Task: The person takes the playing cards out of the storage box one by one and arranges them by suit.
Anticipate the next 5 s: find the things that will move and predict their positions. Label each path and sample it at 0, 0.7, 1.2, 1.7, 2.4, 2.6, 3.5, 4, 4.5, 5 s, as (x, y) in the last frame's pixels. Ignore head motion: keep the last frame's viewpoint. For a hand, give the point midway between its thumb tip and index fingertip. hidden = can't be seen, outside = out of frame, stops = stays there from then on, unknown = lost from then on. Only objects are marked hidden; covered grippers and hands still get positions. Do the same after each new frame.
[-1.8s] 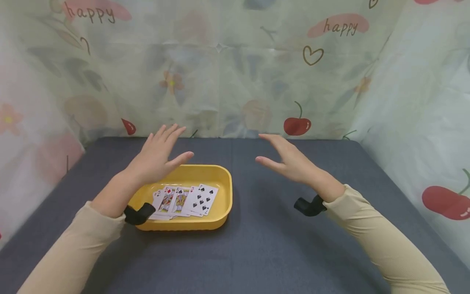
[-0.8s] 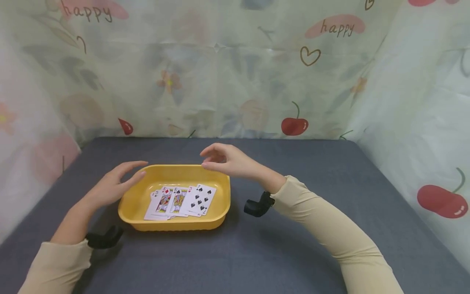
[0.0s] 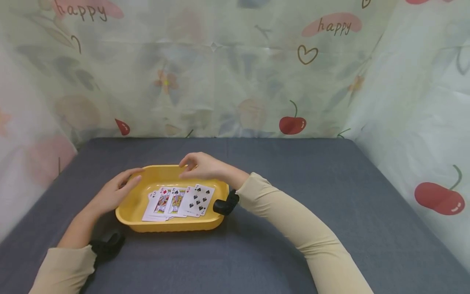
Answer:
seven of spades card: (199, 201) (199, 201) (200, 203) (196, 209) (185, 198) (182, 186) (228, 154) (239, 155) (238, 157) (236, 159)
right hand: (183, 171) (189, 183) (190, 191) (185, 198) (178, 184) (179, 170) (230, 147) (240, 144) (242, 147) (237, 150)

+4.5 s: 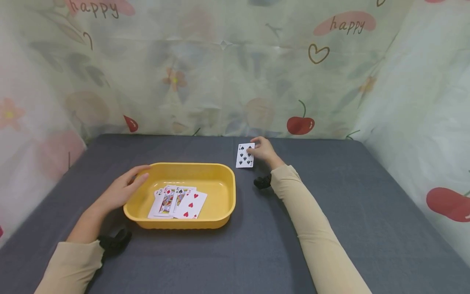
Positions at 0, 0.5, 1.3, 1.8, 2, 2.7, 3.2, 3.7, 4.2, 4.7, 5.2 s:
three of hearts card: (190, 205) (190, 205) (190, 205) (190, 205) (190, 205) (190, 205) (189, 205) (186, 207) (188, 208) (187, 193) (208, 169)
right hand: (249, 146) (243, 149) (248, 147) (223, 147) (206, 154) (186, 186) (190, 193) (191, 198) (195, 197) (197, 181) (217, 161)

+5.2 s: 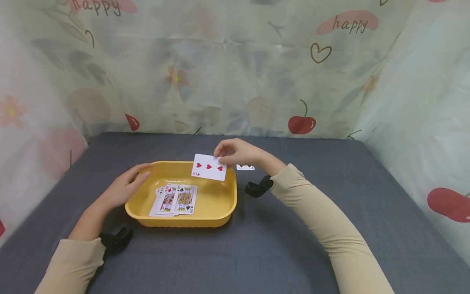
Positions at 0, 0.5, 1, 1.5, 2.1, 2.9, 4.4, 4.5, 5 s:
three of hearts card: (209, 167) (238, 151) (263, 149) (267, 156) (268, 158) stops
right hand: (218, 160) (247, 149) (270, 148) (272, 155) (274, 158) (259, 153) (183, 176) (183, 178) (185, 187)

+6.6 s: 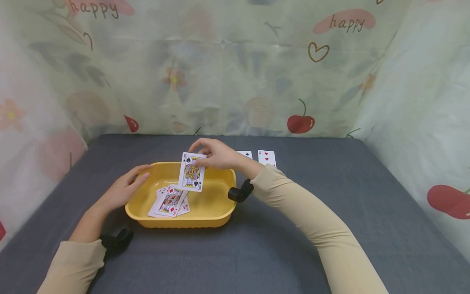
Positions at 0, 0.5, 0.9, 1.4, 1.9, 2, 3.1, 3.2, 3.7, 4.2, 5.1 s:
king of spades card: (192, 172) (216, 166) (236, 158) (252, 162) (250, 176) (248, 180) stops
right hand: (194, 158) (217, 152) (238, 146) (254, 150) (251, 164) (249, 167) (246, 159) (241, 157) (210, 161) (186, 172) (175, 187)

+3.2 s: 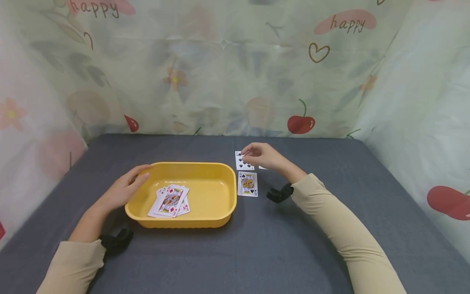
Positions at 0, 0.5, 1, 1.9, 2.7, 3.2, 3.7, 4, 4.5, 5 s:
queen of diamonds card: (172, 200) (172, 200) (172, 200) (172, 200) (171, 204) (172, 202) (183, 186) (205, 171) (245, 160) (276, 155)
right hand: (242, 157) (210, 161) (186, 172) (175, 187) (179, 194) (181, 191) (189, 169) (208, 154) (245, 145) (276, 142)

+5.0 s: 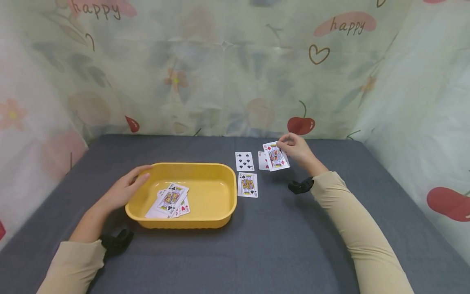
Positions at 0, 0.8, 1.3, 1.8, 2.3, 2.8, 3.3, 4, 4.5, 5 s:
queen of diamonds card: (276, 156) (291, 159) stops
right hand: (276, 143) (292, 150) (292, 151) (292, 152) (290, 150) (264, 144) (225, 152) (183, 173) (172, 186) (170, 189)

